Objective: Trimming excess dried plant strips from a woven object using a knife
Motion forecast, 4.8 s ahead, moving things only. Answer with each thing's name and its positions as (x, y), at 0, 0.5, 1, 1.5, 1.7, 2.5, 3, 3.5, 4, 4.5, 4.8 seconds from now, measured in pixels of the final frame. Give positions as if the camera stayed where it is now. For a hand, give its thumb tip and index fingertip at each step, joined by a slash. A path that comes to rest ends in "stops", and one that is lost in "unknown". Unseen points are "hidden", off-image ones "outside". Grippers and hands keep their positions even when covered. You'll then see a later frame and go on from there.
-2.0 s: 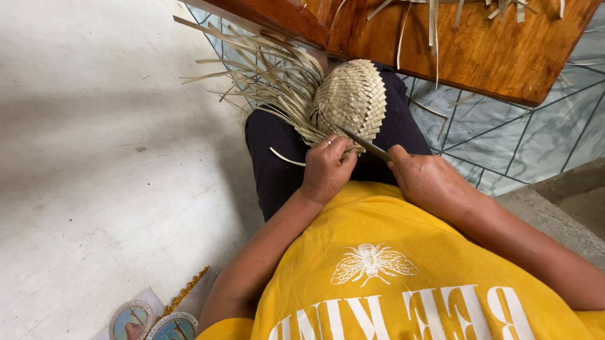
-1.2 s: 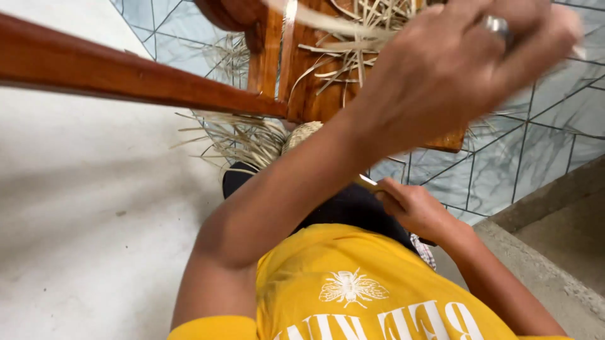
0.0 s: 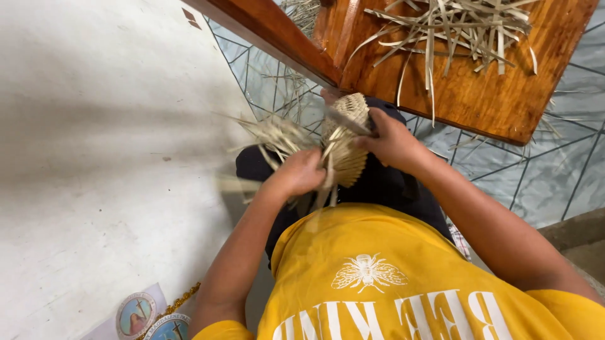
knife: (354, 125) (365, 126) (373, 119) (375, 116) (373, 118) (362, 163) (349, 158) (369, 153) (367, 157) (368, 157) (363, 157)
woven straw piece with loose strips: (344, 140) (352, 149) (345, 150) (345, 151) (343, 151) (337, 149) (330, 142) (340, 147) (341, 147) (343, 145) (338, 146)
left hand: (323, 173)/(319, 160) (352, 143)/(343, 135) (343, 160)/(339, 150) (351, 160)/(347, 167) (353, 163)/(347, 165) (345, 166)/(342, 167) (362, 168)/(360, 166) (350, 166)/(341, 167) (339, 154)/(340, 163) (353, 161)/(352, 160) (343, 166)/(344, 159)
right hand: (356, 145)/(366, 115) (364, 156)/(373, 131) (370, 157)/(373, 145) (371, 155)/(377, 139) (369, 156)/(379, 139) (384, 175)/(396, 178) (374, 174)/(376, 170) (392, 168)/(402, 170) (390, 170)/(402, 175) (391, 169)/(401, 174) (387, 169)/(397, 174)

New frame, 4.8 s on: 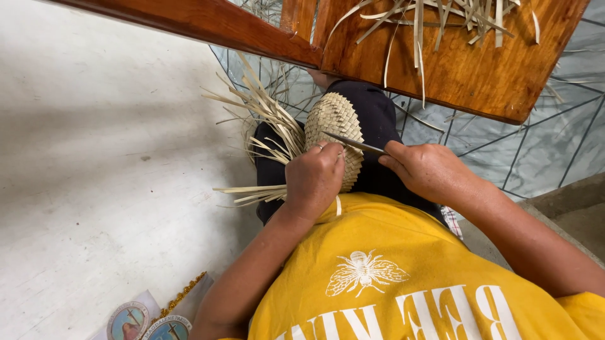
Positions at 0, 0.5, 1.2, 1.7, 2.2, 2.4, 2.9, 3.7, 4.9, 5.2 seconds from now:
knife: (360, 145) (351, 151) (374, 109) (362, 105) (353, 108) (351, 108) (355, 128) (346, 158) (375, 155) (383, 151)
woven straw piece with loose strips: (333, 135) (330, 134) (337, 139) (332, 134) (331, 137) (331, 136) (328, 133) (326, 134) (342, 131) (344, 130)
bunch of dried plant strips: (268, 193) (267, 194) (249, 182) (257, 190) (259, 191) (261, 190) (266, 192) (271, 192) (266, 176) (272, 174)
left hand: (339, 157)/(340, 150) (339, 162)/(338, 155) (315, 140)/(316, 140) (338, 155)/(328, 154) (340, 153)/(337, 163) (342, 155)/(344, 159) (336, 155)/(337, 157) (338, 164)/(337, 167) (340, 156)/(337, 153) (351, 157)/(345, 154)
right hand: (386, 158)/(397, 162) (374, 164)/(383, 165) (376, 135)/(385, 137) (361, 141)/(368, 115) (352, 147)/(362, 115) (352, 149)/(361, 116) (379, 148)/(387, 145) (368, 170)/(380, 174) (402, 175)/(412, 177) (408, 174)/(417, 175)

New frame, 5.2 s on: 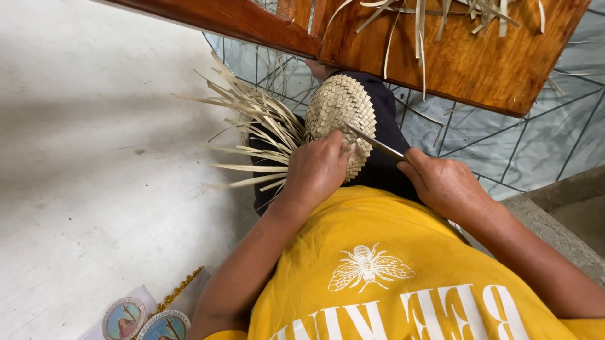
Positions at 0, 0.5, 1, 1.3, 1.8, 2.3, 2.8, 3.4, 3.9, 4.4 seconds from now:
knife: (380, 145) (366, 151) (350, 152) (342, 148) (383, 152) (388, 162) (395, 165) (365, 154) (381, 159) (397, 164)
woven straw piece with loose strips: (340, 124) (331, 125) (326, 125) (324, 124) (335, 126) (333, 124) (333, 124) (329, 122) (328, 121) (334, 124)
bunch of dried plant strips: (267, 171) (266, 174) (269, 178) (270, 174) (252, 166) (257, 167) (260, 169) (266, 171) (265, 167) (254, 167)
left hand: (348, 152)/(341, 149) (335, 152)/(335, 155) (335, 156)/(335, 163) (345, 158)/(349, 158) (313, 152)/(305, 145) (332, 150)/(330, 151) (343, 145)/(331, 155) (332, 150)/(334, 151) (340, 149)/(340, 146) (321, 151)/(310, 142)
right hand: (405, 169)/(414, 170) (392, 170)/(403, 173) (372, 167)/(382, 169) (354, 164)/(363, 165) (414, 173)/(423, 173) (410, 178)/(416, 162) (420, 180)/(424, 165) (394, 168)/(390, 163) (369, 161)/(361, 154) (418, 182)/(413, 164)

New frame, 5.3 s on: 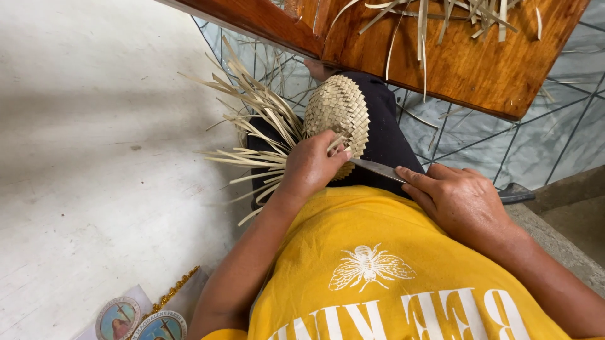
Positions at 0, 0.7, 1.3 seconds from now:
knife: (388, 172) (379, 161) (369, 159)
left hand: (345, 152)/(337, 154) (340, 151)/(337, 151) (330, 160)/(335, 152)
right hand: (410, 189)/(405, 172) (406, 175)/(396, 162) (392, 176)/(384, 156)

